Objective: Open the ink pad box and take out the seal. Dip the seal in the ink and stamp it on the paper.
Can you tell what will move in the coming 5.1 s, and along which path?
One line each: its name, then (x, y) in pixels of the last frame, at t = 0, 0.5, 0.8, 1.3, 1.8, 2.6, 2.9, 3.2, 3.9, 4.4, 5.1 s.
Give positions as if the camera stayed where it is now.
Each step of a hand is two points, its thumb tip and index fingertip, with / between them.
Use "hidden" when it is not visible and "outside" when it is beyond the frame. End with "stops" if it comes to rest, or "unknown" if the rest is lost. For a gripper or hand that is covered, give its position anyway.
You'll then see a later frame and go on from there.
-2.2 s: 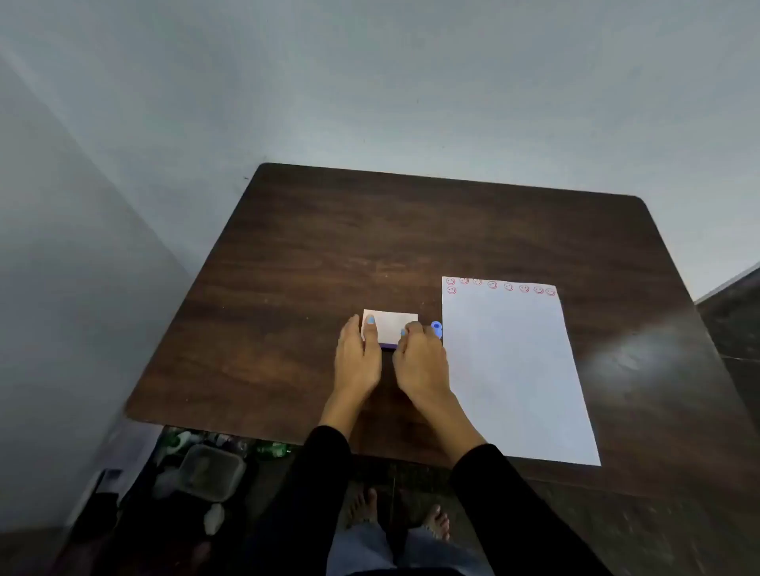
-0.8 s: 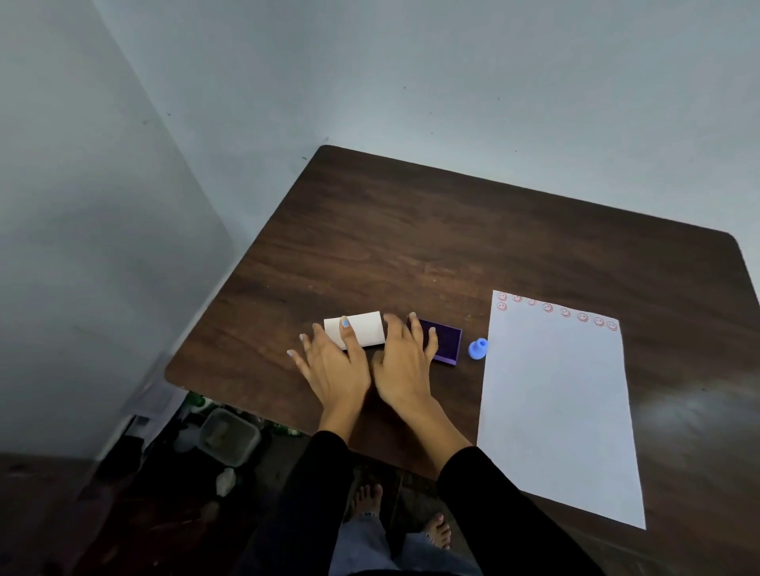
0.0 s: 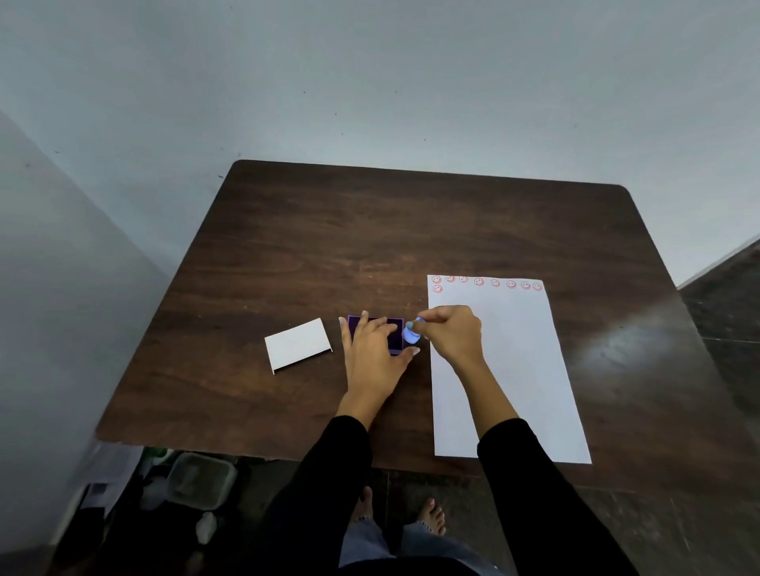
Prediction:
small blue stamp: (413, 330) (418, 327) (430, 324) (461, 285) (439, 291) (445, 300) (439, 303) (412, 315) (378, 335) stops
round blue stamp cap: (411, 337) (413, 337) (416, 341) (424, 369) (406, 366) (429, 367) stops
left hand: (413, 341)/(394, 320) (418, 337)/(406, 322) (420, 343)/(409, 331) (433, 374)/(401, 331) (399, 362)/(361, 323) (413, 363)/(387, 317) (400, 360)/(351, 310) (397, 356)/(348, 311) (389, 359)/(353, 312) stops
right hand: (413, 320)/(418, 317) (406, 324)/(418, 324) (424, 321)/(429, 318) (460, 283)/(444, 281) (444, 288)/(429, 287) (451, 296)/(441, 293) (443, 305)/(435, 300) (413, 314)/(418, 304) (373, 335)/(380, 321) (373, 342)/(378, 333) (376, 339)/(380, 329)

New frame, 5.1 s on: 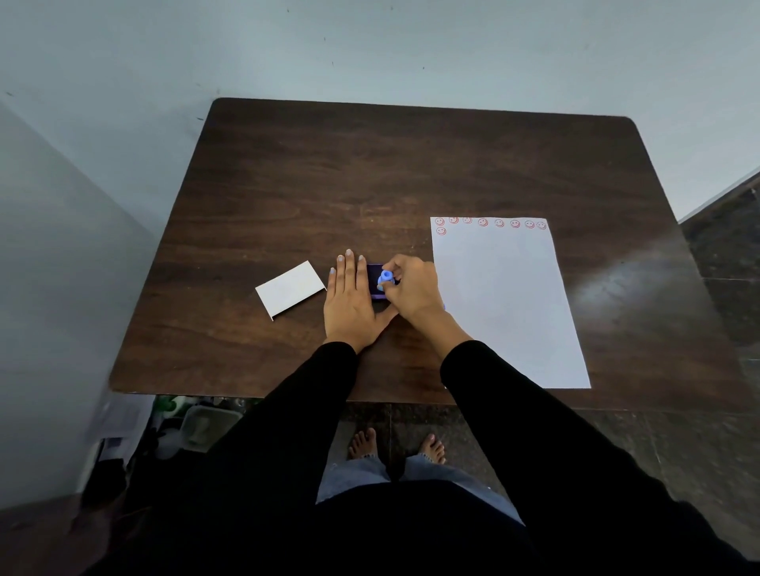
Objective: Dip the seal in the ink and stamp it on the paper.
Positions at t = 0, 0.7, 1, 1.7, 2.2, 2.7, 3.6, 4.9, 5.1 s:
small blue stamp: (386, 279) (387, 276) (453, 230) (472, 224) (468, 221) (460, 225) (458, 226) (458, 226) (472, 212)
left hand: (396, 300)/(357, 257) (395, 298)/(352, 255) (393, 242)/(364, 215) (435, 220)/(415, 185) stops
right hand: (382, 282)/(386, 272) (382, 275)/(388, 270) (460, 228)/(449, 231) (479, 220)/(471, 223) (464, 218)/(476, 214) (453, 225)/(466, 217) (449, 226)/(462, 219) (449, 222)/(463, 220) (465, 207)/(475, 207)

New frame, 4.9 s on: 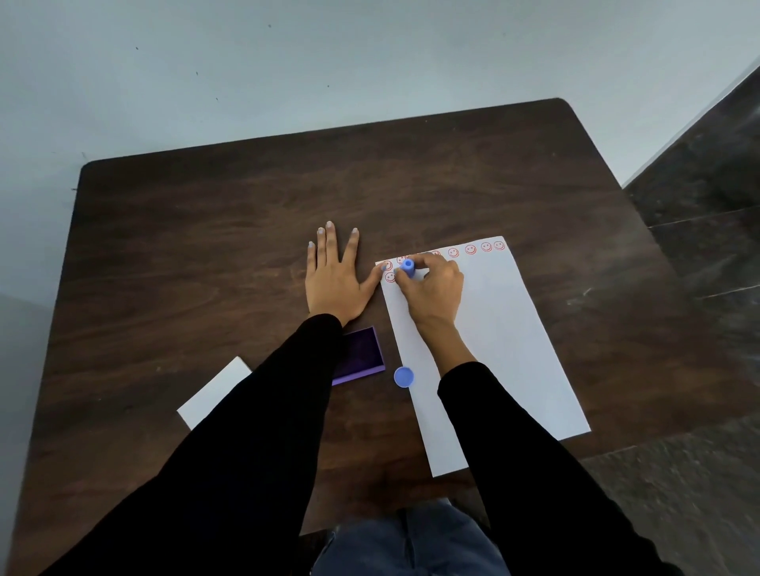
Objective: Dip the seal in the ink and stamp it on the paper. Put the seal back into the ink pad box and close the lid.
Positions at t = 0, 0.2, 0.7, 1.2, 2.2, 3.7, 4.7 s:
small blue stamp: (407, 267) (419, 253) (454, 228) (425, 242) (398, 237) (371, 253) (424, 297)
round blue stamp cap: (403, 376) (403, 376) (403, 376) (408, 372) (369, 273) (363, 271) (417, 302)
left hand: (379, 263)/(352, 228) (380, 264)/(352, 229) (379, 249)/(351, 235) (416, 379)/(417, 334) (371, 270)/(371, 267) (369, 277)/(362, 261) (388, 343)/(350, 306)
right hand: (396, 266)/(411, 258) (410, 249)/(421, 245) (451, 221)/(460, 221) (421, 236)/(430, 241) (398, 239)/(399, 234) (373, 259)/(372, 244) (415, 307)/(431, 291)

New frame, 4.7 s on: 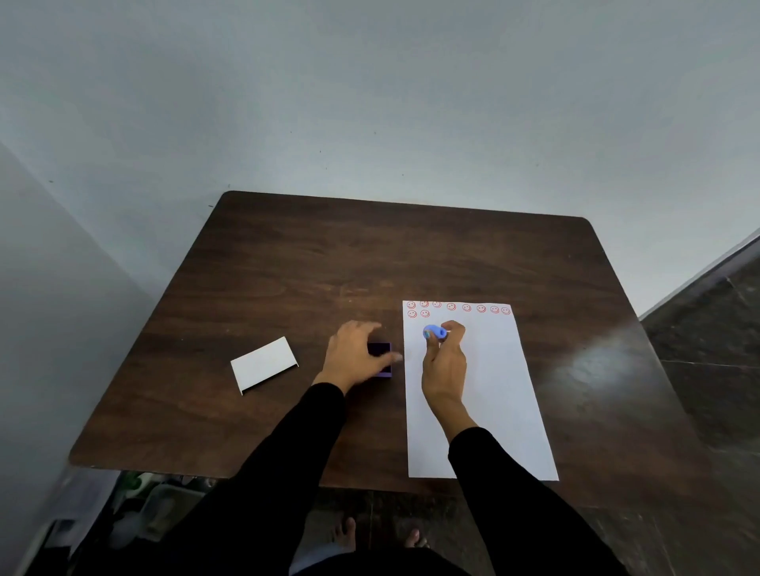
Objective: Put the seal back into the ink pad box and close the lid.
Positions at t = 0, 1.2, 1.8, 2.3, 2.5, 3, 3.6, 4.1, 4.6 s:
white ink pad lid: (264, 363) (264, 363) (262, 363) (304, 343) (343, 343) (364, 352) (355, 351) stops
small blue stamp: (437, 333) (402, 350) stops
round blue stamp cap: (430, 333) hidden (403, 358) stops
left hand: (399, 355)/(377, 323) (359, 341)/(330, 317) (252, 397)/(218, 379) (280, 375)/(259, 352) (316, 379)/(298, 346) (338, 373)/(323, 345) (335, 371)/(327, 353) (342, 378)/(328, 357) (345, 383)/(325, 355)
right hand: (427, 335)/(442, 327) (391, 347)/(404, 328) (281, 382)/(287, 349) (324, 378)/(330, 340) (357, 380)/(371, 345) (374, 380)/(392, 354) (372, 376)/(382, 352) (372, 372)/(378, 354) (373, 374)/(379, 359)

